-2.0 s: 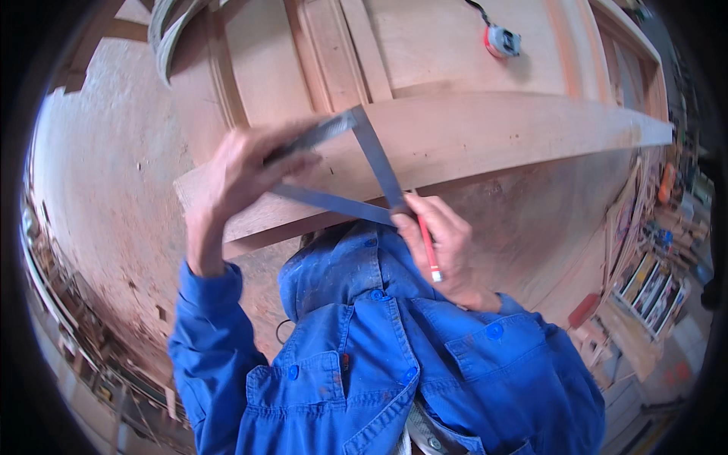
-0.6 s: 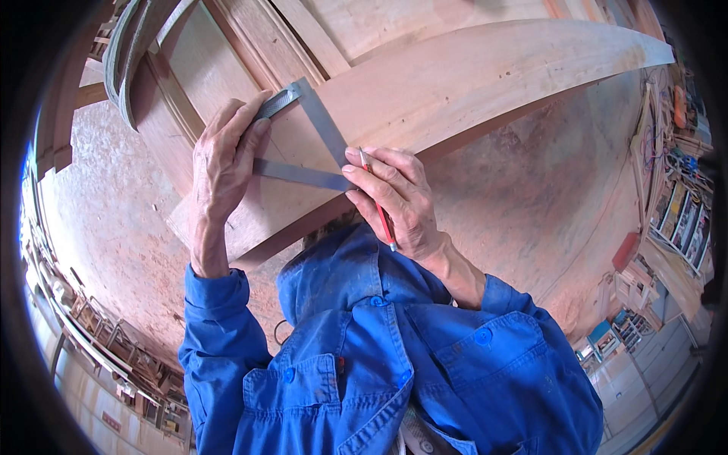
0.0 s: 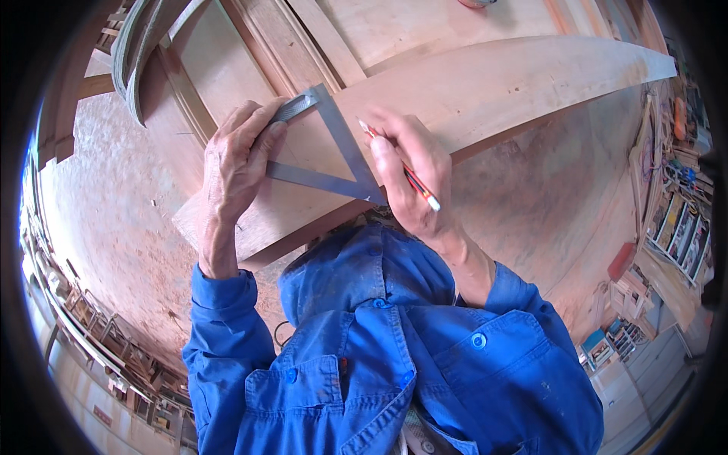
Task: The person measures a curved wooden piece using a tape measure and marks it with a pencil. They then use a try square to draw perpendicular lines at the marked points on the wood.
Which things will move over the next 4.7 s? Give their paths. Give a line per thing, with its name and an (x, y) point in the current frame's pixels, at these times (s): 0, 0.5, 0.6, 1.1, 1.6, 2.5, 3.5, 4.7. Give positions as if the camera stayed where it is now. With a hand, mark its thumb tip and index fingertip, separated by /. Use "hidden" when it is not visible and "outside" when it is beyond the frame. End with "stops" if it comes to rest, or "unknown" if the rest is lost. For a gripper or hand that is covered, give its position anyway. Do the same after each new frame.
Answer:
metal triangular try square: (341, 134) (345, 134) (346, 134) (344, 135) (345, 134) (338, 125) (341, 130) (258, 29)
red pencil: (404, 168) (399, 148) (400, 148) (396, 149) (392, 147) (368, 146) (372, 146) outside
red and silver tape measure: (478, 1) (478, 1) (478, 1) (478, 1) (478, 1) (478, 1) (478, 1) outside
left hand: (281, 125)/(283, 104) (284, 125)/(286, 101) (284, 125)/(286, 100) (283, 125)/(286, 100) (282, 126)/(284, 104) (284, 125)/(286, 105) (284, 124)/(286, 106) (215, 66)/(199, 62)
right hand: (377, 141)/(370, 118) (376, 128)/(372, 110) (377, 128)/(373, 111) (372, 132)/(367, 116) (367, 130)/(362, 114) (350, 128)/(343, 107) (351, 129)/(346, 109) outside

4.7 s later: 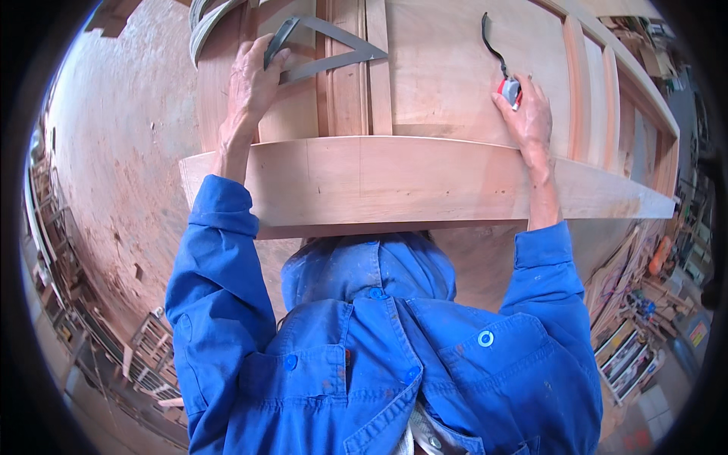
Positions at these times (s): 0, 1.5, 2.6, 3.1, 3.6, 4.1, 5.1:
metal triangular try square: (332, 39) (312, 67) stops
red pencil: (518, 100) (551, 191) (438, 157) (439, 155) (440, 154) (438, 155) (435, 149)
red and silver tape measure: (511, 92) (191, 203) (199, 179) (197, 180) (195, 180) (198, 180) (271, 163)
left hand: (282, 50)/(271, 37) (205, 197)/(203, 193) (211, 180)/(200, 183) (211, 179)/(201, 183) (214, 178)/(201, 183) (214, 178)/(200, 182) (291, 161)/(255, 169)
right hand: (495, 94)/(518, 74) (529, 167)/(525, 169) (408, 161)/(424, 154) (407, 160)/(425, 154) (406, 159)/(426, 153) (407, 159)/(425, 154) (402, 154)/(425, 149)

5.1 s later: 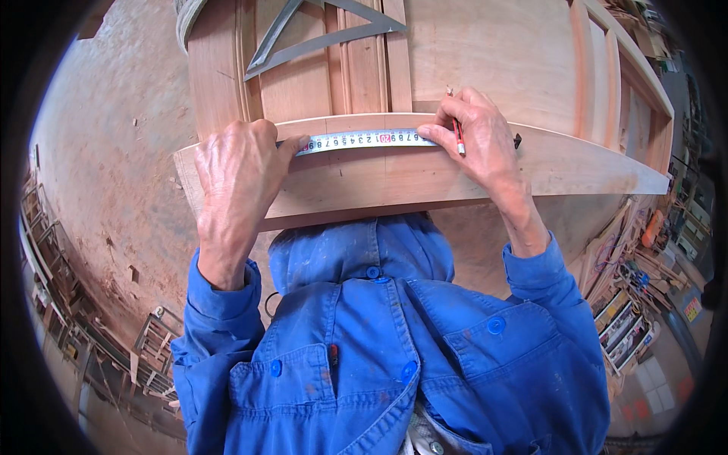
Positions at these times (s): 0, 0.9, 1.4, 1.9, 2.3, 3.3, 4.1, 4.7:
red pencil: (456, 125) (456, 124) (463, 125) (410, 109) (443, 97) (413, 111) (410, 111) (394, 118)
red and silver tape measure: (284, 146) (292, 144) (298, 142) (296, 144) (296, 145) (294, 145) (300, 144) (305, 143)
left hand: (303, 142)/(262, 154) (304, 138)/(263, 150) (303, 137)/(264, 144) (304, 134)/(263, 145) (300, 138)/(264, 145) (301, 137)/(262, 147) (308, 131)/(267, 145) (305, 134)/(274, 139)
right hand: (422, 130)/(444, 126) (424, 130)/(445, 127) (426, 109)/(419, 91) (380, 113)/(366, 119) (411, 86)/(389, 99) (372, 124)/(370, 121) (371, 125)/(371, 121) (366, 128)/(368, 124)

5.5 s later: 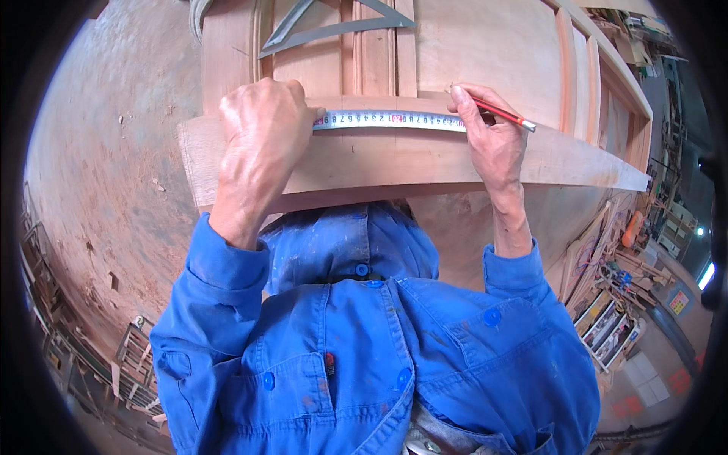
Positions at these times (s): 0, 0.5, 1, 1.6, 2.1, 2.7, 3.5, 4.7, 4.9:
metal triangular try square: (333, 27) (333, 27) (333, 27) (334, 20) (342, 132) (351, 135) (352, 135) (353, 130) (353, 129)
red pencil: (496, 110) (471, 138) (547, 148) (502, 199) (430, 192) (407, 176) (404, 175) (380, 160) (379, 159)
red and silver tape measure: (315, 122) (306, 119) (467, 65) (495, 70) stops
left hand: (324, 111)/(282, 113) (306, 116)/(268, 121) (477, 69)/(446, 56) outside (298, 88)/(307, 70) (313, 98)/(317, 72) (312, 99)/(320, 72) (313, 101)/(326, 75) (314, 101)/(325, 75)
right hand: (456, 89)/(454, 88) (445, 117)/(452, 98) (529, 107)/(542, 82) (492, 171)/(496, 156) (415, 163)/(427, 143) (397, 149)/(408, 127) (395, 150)/(403, 128) (368, 139)/(372, 126) (367, 138)/(372, 125)

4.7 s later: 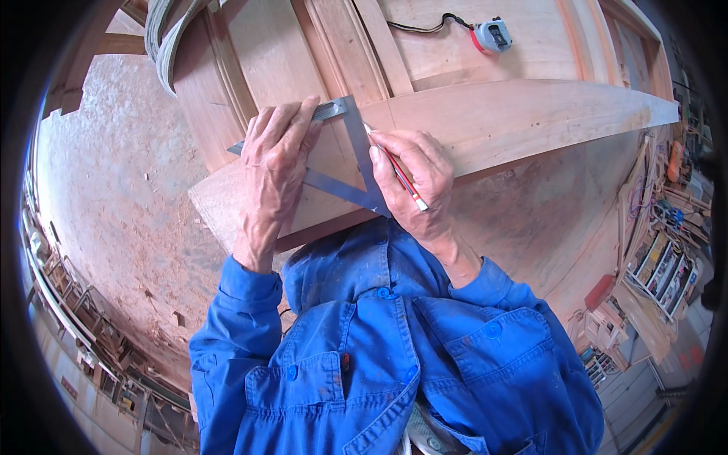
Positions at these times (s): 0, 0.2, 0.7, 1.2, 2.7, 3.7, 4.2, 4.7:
metal triangular try square: (361, 148) (360, 146) (358, 141) (357, 142) (461, 218) (583, 41) (630, 96) (673, 137)
red pencil: (397, 169) (396, 170) (388, 159) (388, 158) (499, 42) (612, 232) (598, 228) (685, 188)
red and silver tape measure: (491, 36) (491, 36) (491, 36) (491, 36) (485, 33) (614, 253) (596, 242) (681, 185)
left hand: (314, 127)/(316, 98) (315, 127)/(315, 99) (313, 126)/(315, 98) (313, 124)/(314, 98) (401, 214)/(393, 196) (531, 1)/outside (594, 47)/(591, 39) (649, 105)/(648, 95)
right hand: (379, 151)/(379, 138) (378, 151)/(378, 137) (371, 141)/(370, 126) (372, 142)/(371, 127) (475, 49)/(493, 16) (622, 252)/(613, 230) (602, 246)/(599, 229) (686, 185)/(682, 170)

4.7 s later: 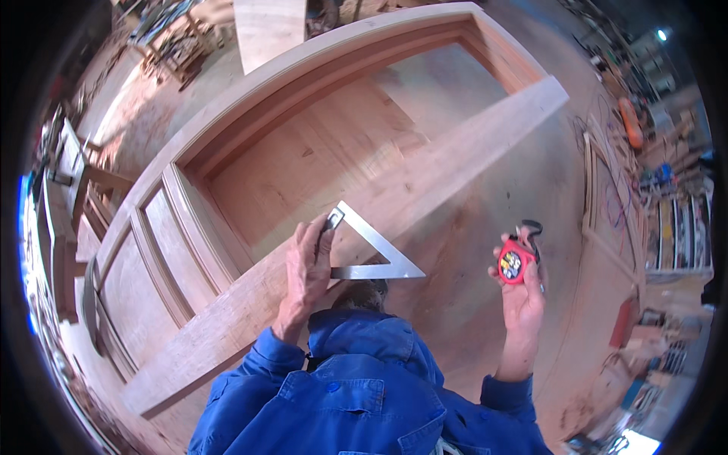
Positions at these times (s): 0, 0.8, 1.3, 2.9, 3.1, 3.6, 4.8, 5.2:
metal triangular try square: (375, 240) (336, 267) (499, 93) (525, 100) stops
red pencil: (535, 253) (557, 131) (558, 96) (548, 96) (546, 95) (544, 93) (541, 95) (554, 103)
red and silver tape measure: (514, 263) (332, 172) (337, 155) stops
left hand: (326, 228)/(324, 212) (299, 268)/(282, 266) (476, 74)/(472, 67) (510, 92)/(505, 83) stops
right hand: (525, 254)/(517, 223) (338, 179)/(329, 168) (543, 85)/(536, 80) (539, 89)/(535, 86) (538, 89)/(533, 86) (536, 89)/(533, 86) (531, 90)/(528, 85) (544, 100)/(541, 95)

